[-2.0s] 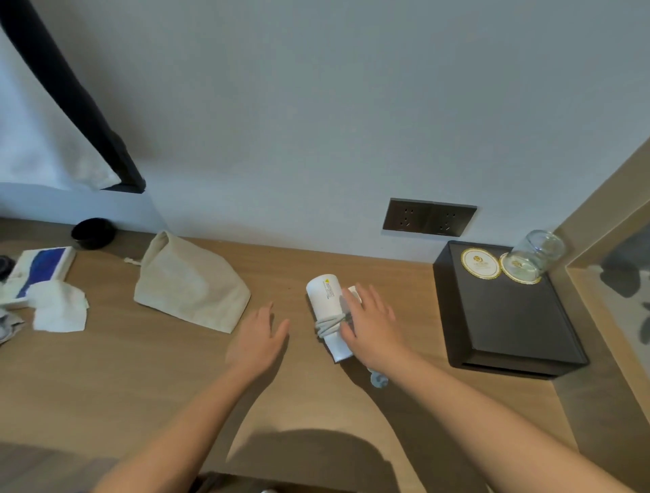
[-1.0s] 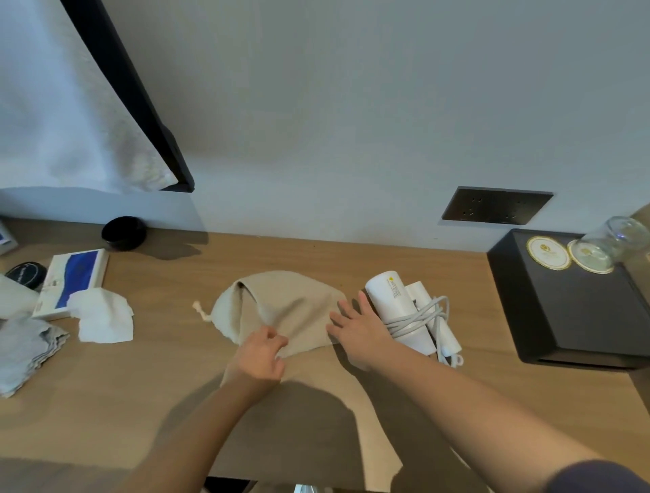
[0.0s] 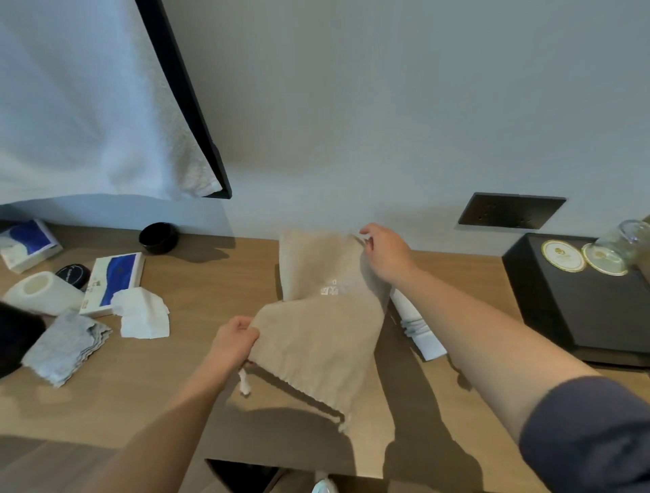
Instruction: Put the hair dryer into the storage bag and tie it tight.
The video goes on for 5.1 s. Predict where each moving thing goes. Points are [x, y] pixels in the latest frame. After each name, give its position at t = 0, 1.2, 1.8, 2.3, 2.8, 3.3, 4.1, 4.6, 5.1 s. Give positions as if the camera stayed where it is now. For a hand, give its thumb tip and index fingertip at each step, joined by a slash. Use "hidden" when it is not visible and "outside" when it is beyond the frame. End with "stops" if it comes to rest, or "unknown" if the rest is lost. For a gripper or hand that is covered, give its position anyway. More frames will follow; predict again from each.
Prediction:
white hair dryer with wrapped cord: [418, 327] [418, 327] [418, 327] [418, 327] [426, 314] [425, 313] [422, 402] [369, 420] [339, 415]
beige drawstring storage bag: [323, 317] [334, 320] [320, 313] [322, 315] [322, 315] [320, 321] [314, 314] [321, 331] [305, 320]
left hand: [253, 332]/[258, 325] [292, 288]/[290, 294] [306, 329]/[290, 312] [344, 380]/[330, 363] [358, 376]/[348, 366] [323, 394]/[320, 389] [328, 368]/[320, 381] [345, 390]/[341, 389] [317, 368]/[317, 362]
right hand: [370, 238]/[363, 232] [326, 344]/[327, 306] [343, 332]/[336, 297] [425, 341]/[449, 293] [417, 346]/[463, 294] [446, 328]/[447, 338] [472, 399]/[468, 418] [403, 423]/[391, 435] [363, 409]/[358, 415]

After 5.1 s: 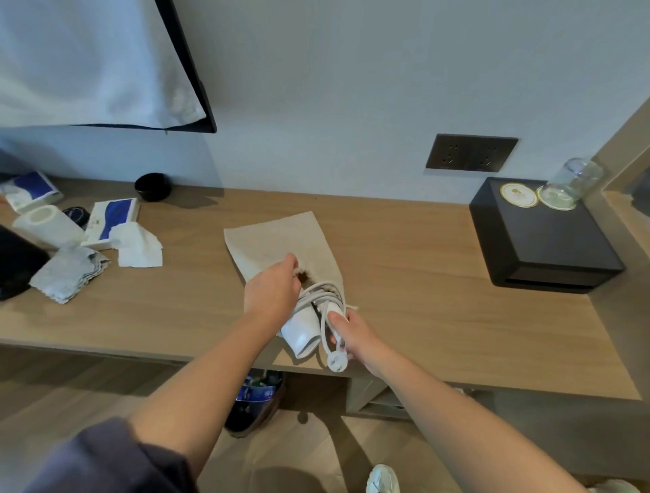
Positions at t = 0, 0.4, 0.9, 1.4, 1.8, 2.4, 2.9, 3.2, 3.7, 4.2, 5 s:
white hair dryer with wrapped cord: [310, 317] [315, 317] [320, 304] [312, 304] [304, 301] [322, 317] [314, 323] [307, 285] hidden hidden hidden
beige drawstring storage bag: [284, 249] [277, 245] [296, 251] [291, 256] [291, 255] [291, 266] [294, 270] [301, 258] [319, 242] [339, 258] [346, 259]
left hand: [290, 272]/[290, 269] [336, 255]/[319, 264] [289, 283]/[290, 278] [299, 286]/[301, 286] [284, 273]/[288, 279] [285, 309]/[284, 307] [265, 331]/[269, 322] [245, 277]/[248, 271] [256, 172]/[240, 180] [219, 171]/[201, 191] [259, 109]/[264, 131]
right hand: [330, 309]/[327, 317] [332, 303]/[333, 300] [346, 294]/[338, 299] [333, 288]/[327, 300] [323, 291]/[316, 292] [350, 304]/[363, 294] [356, 302]/[351, 302] [367, 263]/[365, 278] [389, 172]/[409, 191] [502, 158]/[515, 175] [457, 123]/[476, 127]

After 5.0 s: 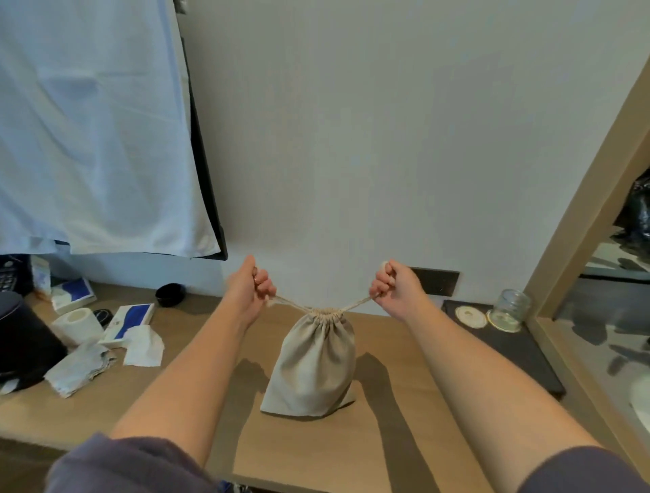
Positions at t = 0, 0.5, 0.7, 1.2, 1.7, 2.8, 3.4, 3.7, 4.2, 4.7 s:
beige drawstring storage bag: [314, 367] [318, 360] [321, 359] [320, 355] [320, 356] stops
left hand: [251, 257]/[251, 272] [258, 263]/[256, 281] [282, 260]/[285, 273] [307, 232]/[300, 243] [305, 269]/[309, 280] [314, 283]/[330, 280] [302, 284]/[307, 283] [271, 299]/[280, 303] [324, 292]/[309, 304] [301, 292]/[284, 304]
right hand: [386, 269]/[393, 274] [382, 271]/[382, 279] [367, 264]/[354, 266] [319, 274]/[314, 283] [321, 279]/[323, 284] [345, 276]/[341, 275] [349, 281]/[352, 283] [361, 299]/[365, 300] [354, 301]/[366, 305] [363, 316]/[363, 329]

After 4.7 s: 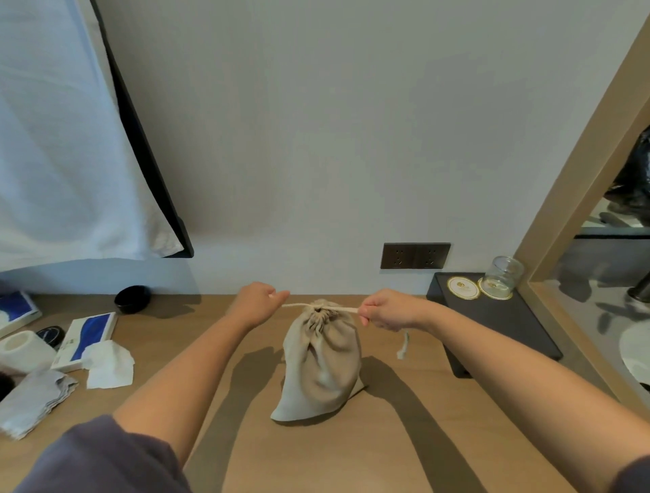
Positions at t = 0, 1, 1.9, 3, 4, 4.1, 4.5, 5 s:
beige drawstring storage bag: [321, 366] [321, 363] [320, 369] [317, 371] [322, 373] [320, 373] [317, 381] [315, 383]
left hand: [286, 289]/[268, 307] [287, 280]/[295, 299] [289, 276]/[291, 295] [314, 320]/[319, 290] [283, 277]/[274, 287] [280, 273]/[269, 286] [279, 253]/[268, 269] [305, 250]/[298, 263]
right hand: [360, 310]/[362, 326] [365, 279]/[364, 296] [341, 266]/[337, 283] [319, 309]/[320, 308] [313, 308]/[320, 323] [312, 313]/[316, 325] [313, 310]/[319, 323] [309, 324]/[319, 323]

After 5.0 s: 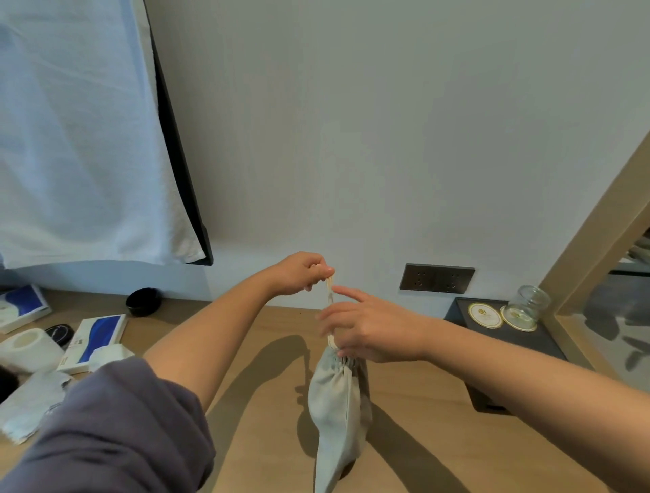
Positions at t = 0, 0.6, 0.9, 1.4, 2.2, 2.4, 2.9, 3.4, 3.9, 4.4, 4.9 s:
beige drawstring storage bag: [339, 412] [336, 411] [335, 409] [336, 427] [338, 415] [339, 413] [335, 412] stops
left hand: [332, 268]/[324, 281] [309, 304]/[307, 313] [314, 348]/[320, 362] [387, 377]/[371, 377] [352, 349]/[342, 369] [349, 358]/[334, 366] [322, 341]/[306, 351] [323, 315]/[309, 323] [303, 316]/[315, 321] [341, 342]/[344, 336] [339, 342]/[347, 337]
right hand: [337, 348]/[346, 348] [341, 327]/[350, 335] [340, 323]/[339, 326] [346, 320]/[341, 325] [343, 303]/[343, 313] [348, 307]/[347, 316] [349, 322]/[337, 332] [336, 349]/[342, 354] [339, 343]/[340, 340] [341, 345]/[338, 342] [346, 343]/[342, 341]

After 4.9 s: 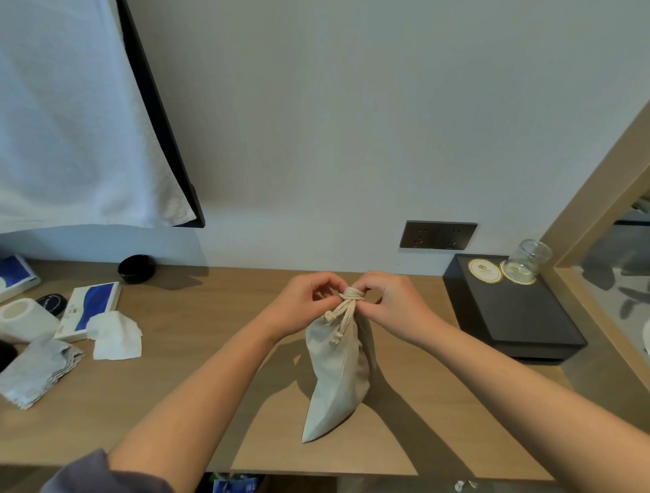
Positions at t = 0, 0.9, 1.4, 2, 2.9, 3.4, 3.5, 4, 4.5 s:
beige drawstring storage bag: [338, 368] [337, 369] [337, 370] [341, 368] [340, 369] [343, 366] [344, 364] [344, 358] [360, 359]
left hand: [342, 300]/[350, 295] [341, 293]/[344, 290] [337, 297]/[343, 296] [350, 304]/[359, 298] [329, 276]/[330, 276] [325, 262]/[330, 266] [329, 267]/[334, 269] [326, 320]/[332, 313] [349, 324]/[357, 315]
right hand: [350, 301]/[345, 298] [356, 286]/[352, 282] [352, 297]/[352, 297] [354, 299]/[362, 294] [340, 328]/[337, 321] [349, 322]/[353, 325] [349, 319]/[356, 321] [346, 318]/[362, 303] [382, 361]/[382, 340]

